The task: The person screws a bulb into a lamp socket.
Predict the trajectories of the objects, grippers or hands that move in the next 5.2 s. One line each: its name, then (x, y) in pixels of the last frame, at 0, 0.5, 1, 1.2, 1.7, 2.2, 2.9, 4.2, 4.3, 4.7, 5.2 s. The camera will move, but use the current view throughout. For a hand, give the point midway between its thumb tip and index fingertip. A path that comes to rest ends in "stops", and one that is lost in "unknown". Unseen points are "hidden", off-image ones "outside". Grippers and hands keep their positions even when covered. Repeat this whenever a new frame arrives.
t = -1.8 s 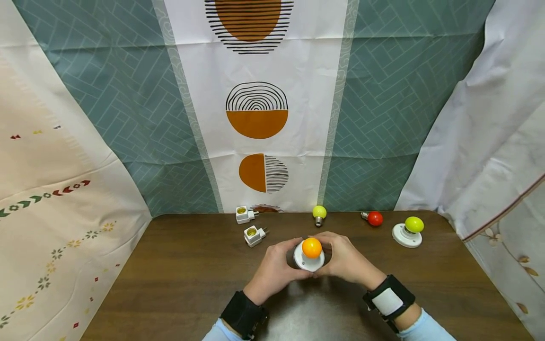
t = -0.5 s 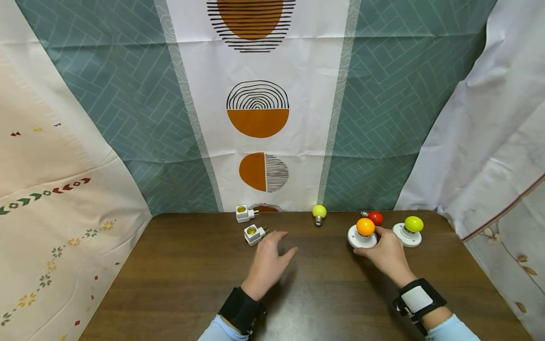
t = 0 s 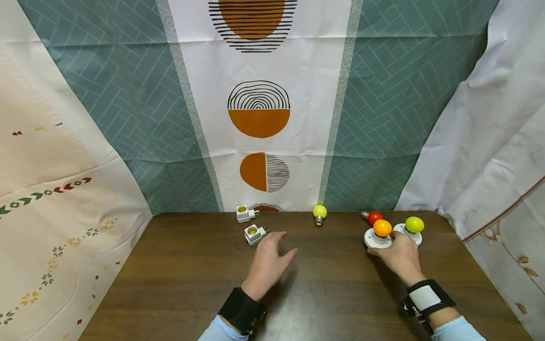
left hand: (289, 241) (291, 244) (291, 247) (292, 249) (293, 251) (290, 248) (288, 247) (253, 232) (254, 233) (254, 238) (259, 240)
right hand: (377, 245) (379, 246) (378, 248) (379, 249) (380, 250) (383, 237) (339, 236) unknown

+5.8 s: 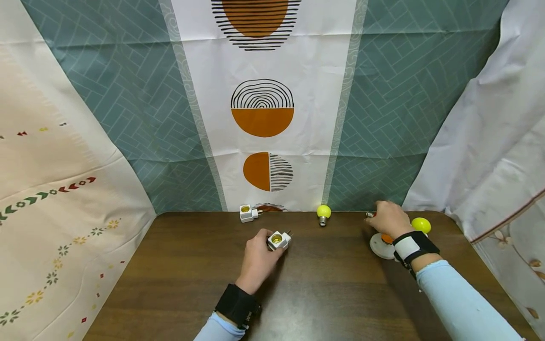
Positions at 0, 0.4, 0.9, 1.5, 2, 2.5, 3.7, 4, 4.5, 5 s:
white plug-in lamp socket: (278, 242) (281, 242) (284, 244) (287, 244) (290, 244) (294, 244) (301, 247) (300, 248) stops
red bulb: (371, 216) (373, 218) (364, 220) (347, 220) (336, 226) (335, 226) (316, 232) (312, 237) (308, 242) (307, 243)
left hand: (275, 242) (278, 243) (281, 245) (284, 245) (287, 245) (291, 245) (299, 249) stops
right hand: (369, 215) (372, 227) (364, 224) (341, 222) (330, 227) (329, 225) (313, 235) (308, 239) (304, 243) (302, 243)

